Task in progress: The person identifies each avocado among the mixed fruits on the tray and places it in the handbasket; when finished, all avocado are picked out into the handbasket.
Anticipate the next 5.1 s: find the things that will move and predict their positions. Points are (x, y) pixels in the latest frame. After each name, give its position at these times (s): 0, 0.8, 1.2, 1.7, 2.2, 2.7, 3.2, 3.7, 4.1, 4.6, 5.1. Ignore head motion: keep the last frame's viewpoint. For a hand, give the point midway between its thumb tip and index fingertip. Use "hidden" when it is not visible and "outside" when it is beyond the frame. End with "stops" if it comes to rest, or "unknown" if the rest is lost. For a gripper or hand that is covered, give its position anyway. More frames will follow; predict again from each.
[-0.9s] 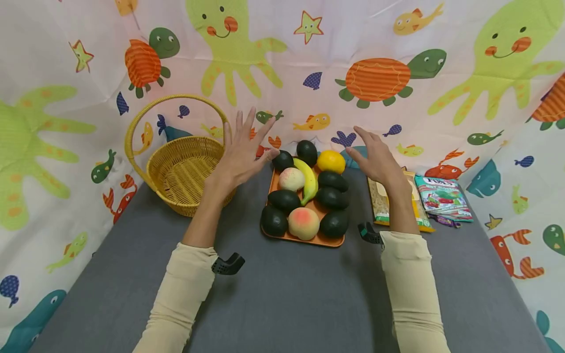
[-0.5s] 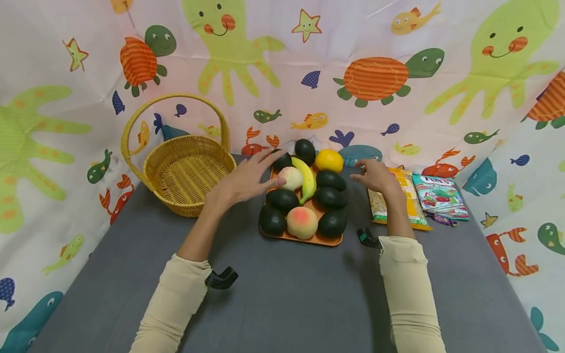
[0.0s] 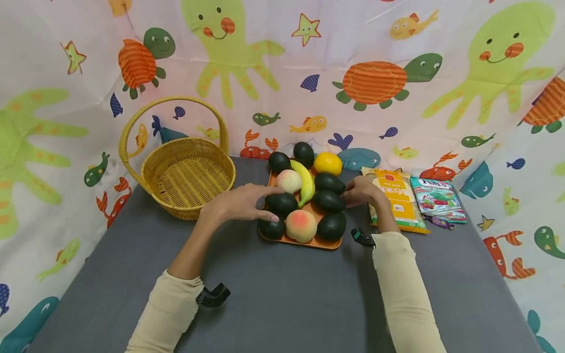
dark green avocado: (271, 227) (273, 223) (274, 223) (275, 223) (273, 223) (272, 211) (255, 183) (212, 153) (188, 145) (176, 155) (175, 167)
left hand: (283, 205) (281, 217) (282, 220) (285, 224) (281, 223) (282, 208) (266, 184) (224, 154) (200, 145) (184, 156) (177, 166)

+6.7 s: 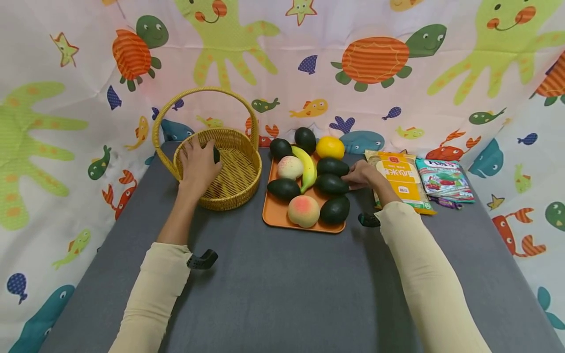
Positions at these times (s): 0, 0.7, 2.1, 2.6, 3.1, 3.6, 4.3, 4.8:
dark green avocado: (283, 189) (283, 189) (283, 192) (277, 177) (272, 166) (253, 131) (230, 137) (229, 151)
left hand: (222, 152) (286, 174) (292, 193) (288, 177) (285, 166) (259, 129) (234, 129) (233, 143)

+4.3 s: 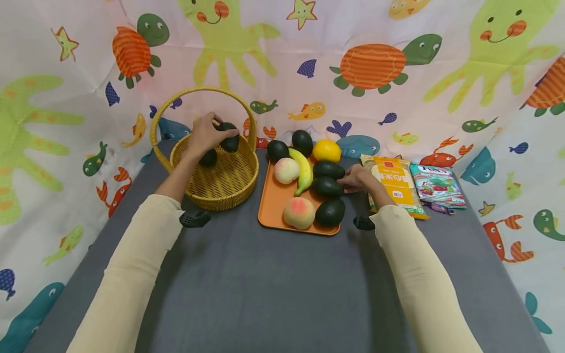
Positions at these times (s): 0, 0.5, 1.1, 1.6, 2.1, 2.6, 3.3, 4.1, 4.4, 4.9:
dark green avocado: (228, 137) (226, 151) (225, 152) (228, 152) (226, 151) stops
left hand: (232, 130) (231, 143) (228, 136) (236, 133) (248, 135) (291, 162) (320, 182) (325, 192) (328, 195) (331, 199)

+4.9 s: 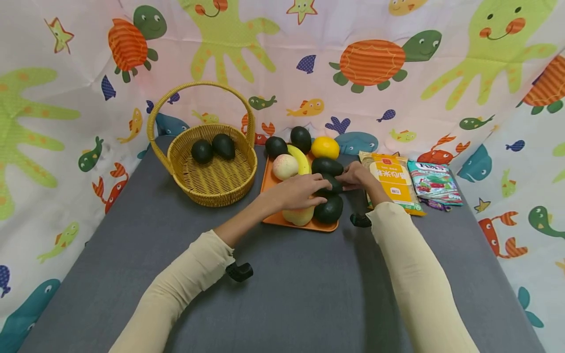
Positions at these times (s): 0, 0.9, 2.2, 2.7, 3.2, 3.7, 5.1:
dark green avocado: (328, 209) (331, 208) (330, 183) (321, 169) (266, 132) (203, 126) hidden
left hand: (330, 196) (342, 212) (338, 183) (330, 169) (279, 128) (213, 120) (203, 156)

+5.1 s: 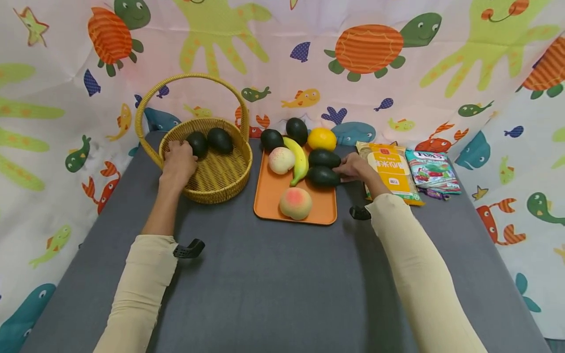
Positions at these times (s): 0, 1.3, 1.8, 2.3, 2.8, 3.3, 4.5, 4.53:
dark green avocado: (323, 177) (323, 177) (323, 177) (323, 177) (323, 177) (324, 176) (319, 158) (319, 157)
left hand: (196, 152) (222, 141) (284, 144) (320, 149) (335, 168) (332, 181) (330, 162) (330, 162)

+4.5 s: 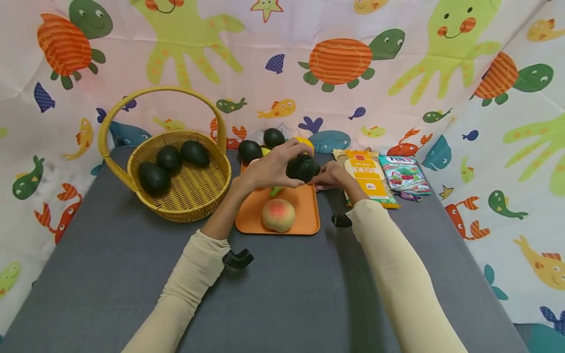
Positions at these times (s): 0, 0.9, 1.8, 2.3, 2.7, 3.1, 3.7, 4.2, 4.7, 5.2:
dark green avocado: (300, 167) (294, 163) (224, 144) (192, 159) (183, 174) stops
left hand: (311, 171) (302, 165) (237, 146) (200, 160) (197, 165) (195, 164) (218, 159) (285, 169) (314, 164) (315, 172)

